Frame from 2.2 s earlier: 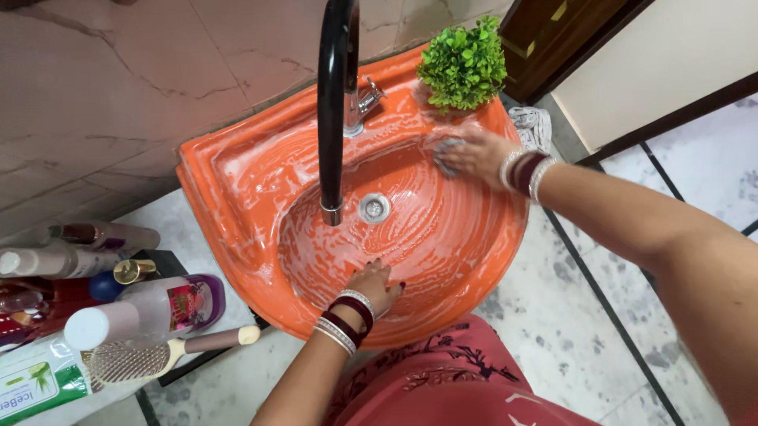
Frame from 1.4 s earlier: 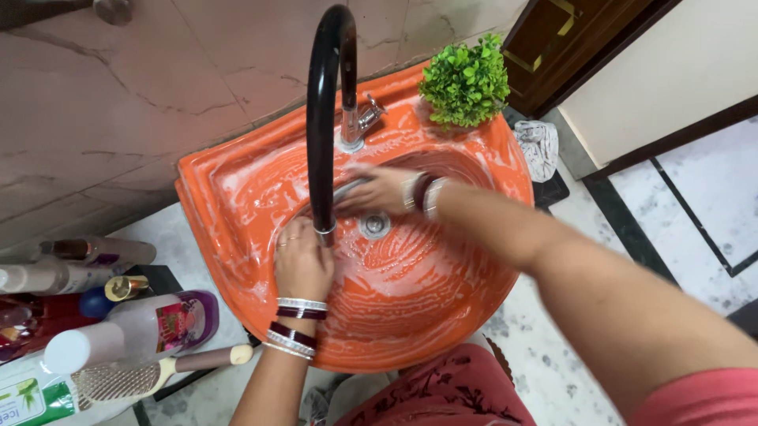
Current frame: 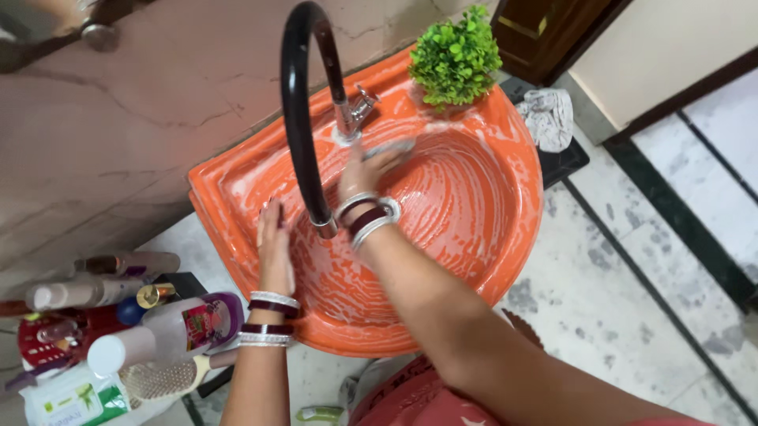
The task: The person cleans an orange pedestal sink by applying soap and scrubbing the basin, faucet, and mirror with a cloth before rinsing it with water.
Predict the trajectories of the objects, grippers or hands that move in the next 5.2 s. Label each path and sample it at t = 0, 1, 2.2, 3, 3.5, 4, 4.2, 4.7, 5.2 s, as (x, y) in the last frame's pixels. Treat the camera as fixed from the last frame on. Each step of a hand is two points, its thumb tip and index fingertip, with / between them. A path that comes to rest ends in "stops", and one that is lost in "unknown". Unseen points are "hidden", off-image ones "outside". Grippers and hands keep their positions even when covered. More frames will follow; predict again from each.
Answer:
grey scrubbing pad: (388, 150) (398, 163) (369, 220) (330, 226) (311, 284) (281, 226) (273, 208) (302, 200) (402, 127)
left hand: (281, 226)/(274, 201) (285, 228)/(276, 195) (281, 239)/(272, 203) (280, 235)/(273, 201) (274, 232)/(271, 200) (249, 235)/(249, 204) (240, 242)/(230, 207) (250, 244)/(239, 211) (340, 247)/(295, 207)
right hand: (360, 139)/(405, 148) (380, 170)/(378, 167) (380, 273)/(359, 257) (339, 260)/(333, 243) (313, 285)/(309, 278) (279, 261)/(268, 218) (278, 250)/(260, 220) (303, 233)/(284, 210) (385, 162)/(386, 124)

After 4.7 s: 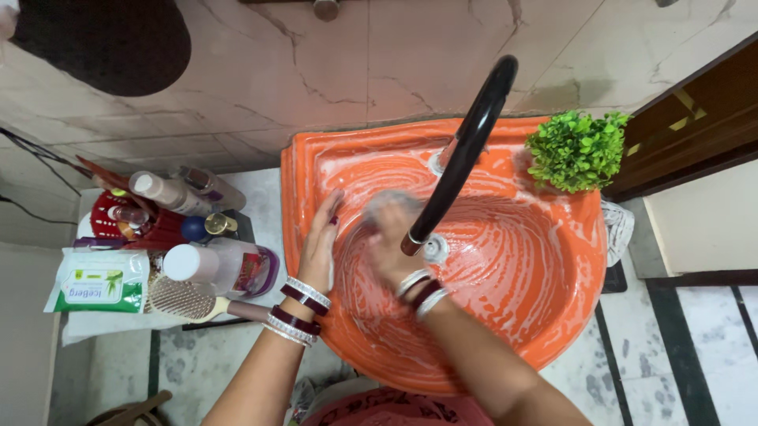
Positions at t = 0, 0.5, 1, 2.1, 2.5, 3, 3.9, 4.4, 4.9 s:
grey scrubbing pad: (388, 208) (500, 190) (493, 202) (519, 223) (516, 222) (505, 219) (355, 187) (369, 186) (444, 156)
left hand: (333, 224)/(337, 190) (406, 268)/(385, 213) (408, 253)/(407, 233) (417, 255)/(421, 239) (405, 250)/(412, 234) (392, 241)/(403, 217) (339, 223)/(340, 196) (328, 226)/(325, 199) (371, 219)/(369, 191)
right hand: (374, 236)/(370, 209) (468, 210)/(488, 180) (468, 233)/(494, 191) (493, 208)/(519, 221) (508, 208)/(513, 224) (485, 200)/(500, 219) (353, 213)/(351, 188) (383, 198)/(368, 176) (423, 199)/(419, 169)

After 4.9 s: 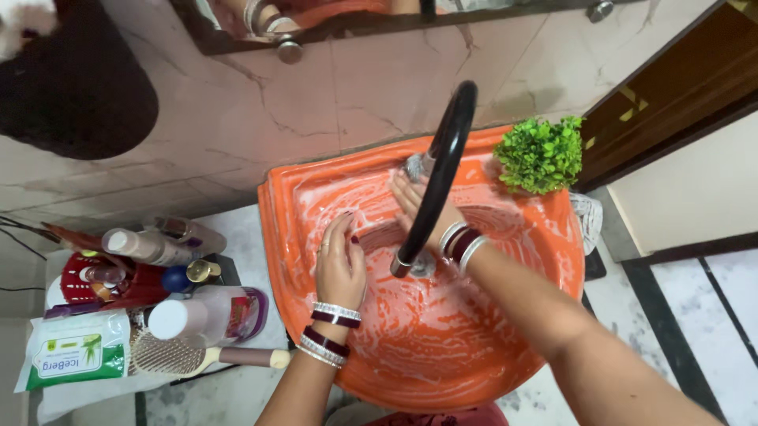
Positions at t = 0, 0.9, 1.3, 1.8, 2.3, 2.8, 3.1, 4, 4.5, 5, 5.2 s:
grey scrubbing pad: (416, 168) (442, 191) (436, 181) (447, 187) (450, 171) (456, 162) (456, 167) (435, 176) hidden hidden hidden
left hand: (353, 241)/(348, 214) (397, 209)/(401, 187) (402, 196)/(412, 186) (399, 190)/(408, 185) (408, 177)/(419, 177) (410, 180)/(416, 167) (409, 169)/(421, 165) (380, 200)/(386, 172) (373, 211)/(372, 180) stops
right hand: (401, 213)/(393, 184) (430, 181)/(443, 177) (430, 189)/(438, 184) (434, 197)/(433, 188) (437, 192)/(434, 182) (441, 183)/(437, 178) (449, 181)/(447, 175) (436, 207)/(414, 191) (411, 186)/(408, 176) (403, 191)/(402, 180) (394, 185)/(395, 178)

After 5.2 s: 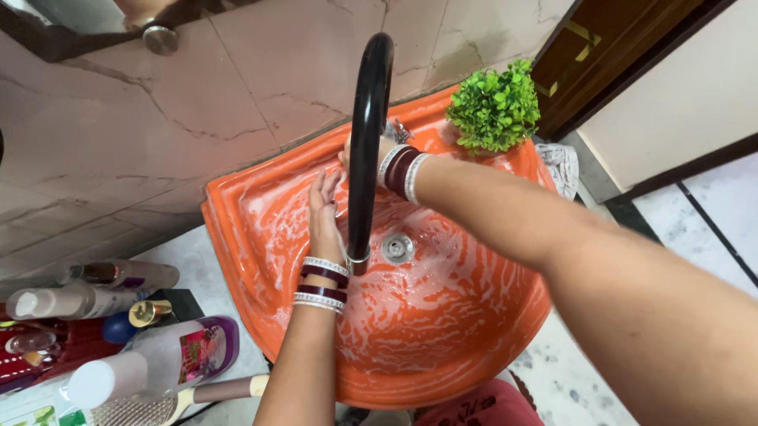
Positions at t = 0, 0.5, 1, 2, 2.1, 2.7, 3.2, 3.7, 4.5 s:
grey scrubbing pad: hidden (393, 117) (407, 124) (438, 138) (424, 151) (387, 163) (384, 149) (378, 157) (323, 181)
left hand: (329, 202)/(321, 168) (331, 202)/(322, 167) (332, 207)/(323, 171) (334, 189)/(327, 166) (330, 182)/(332, 167) (343, 183)/(344, 166) (323, 187)/(324, 163) (326, 189)/(323, 165) (274, 245)/(272, 221)
right hand: (355, 171)/(354, 164) (366, 169)/(360, 162) (382, 165)/(369, 159) (428, 162)/(430, 136) (409, 172)/(409, 151) (383, 168)/(411, 149) (367, 150)/(395, 126) (374, 164)/(393, 129) (304, 211)/(305, 181)

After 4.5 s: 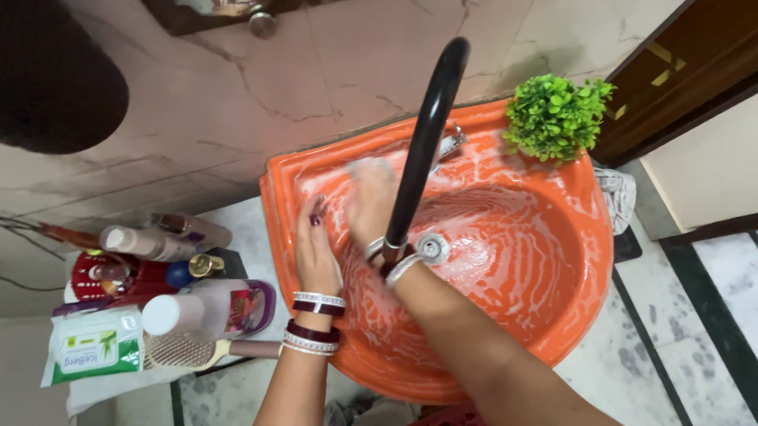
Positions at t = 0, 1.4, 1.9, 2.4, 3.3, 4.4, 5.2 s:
grey scrubbing pad: (370, 169) (498, 170) (527, 184) (574, 218) hidden (435, 361) (520, 242)
left hand: (316, 220)/(317, 198) (367, 241)/(340, 208) (396, 240)/(367, 189) (405, 239)/(388, 199) (514, 281)/(486, 250) (388, 347)/(368, 323) (381, 334)/(364, 307)
right hand: (347, 194)/(353, 167) (475, 196)/(485, 167) (514, 210)/(515, 176) (549, 238)/(588, 203) (560, 131)/(543, 120) (434, 380)/(427, 351) (520, 271)/(505, 249)

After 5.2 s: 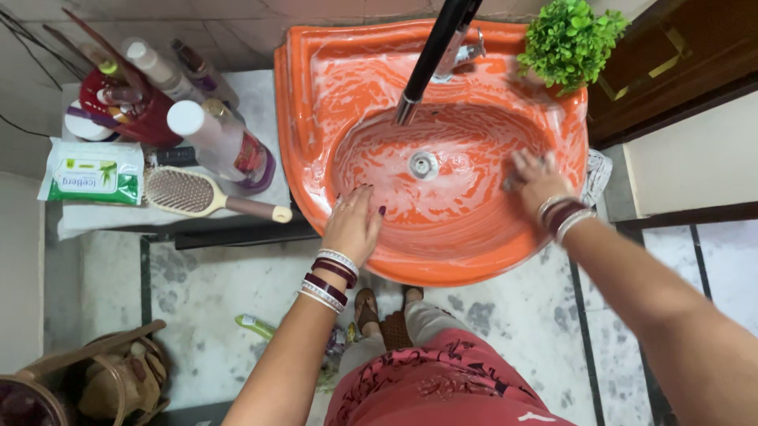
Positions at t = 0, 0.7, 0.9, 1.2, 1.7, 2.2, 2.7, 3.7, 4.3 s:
grey scrubbing pad: (521, 175) (493, 151) (378, 190) (404, 184) (375, 175) (396, 191) (396, 185) (396, 174) (389, 147)
left hand: (377, 211)/(367, 186) (366, 168)/(357, 129) (369, 166)/(356, 123) (367, 166)/(354, 119) (361, 161)/(351, 116) (360, 159)/(350, 114) (361, 160)/(350, 115) (364, 162)/(351, 118) (355, 161)/(347, 112)
right hand: (513, 201)/(505, 180) (462, 199)/(466, 161) (363, 214)/(370, 183) (381, 214)/(379, 183) (371, 196)/(378, 167) (403, 186)/(401, 194) (404, 154)/(402, 160) (400, 176)/(400, 179) (376, 166)/(383, 163)

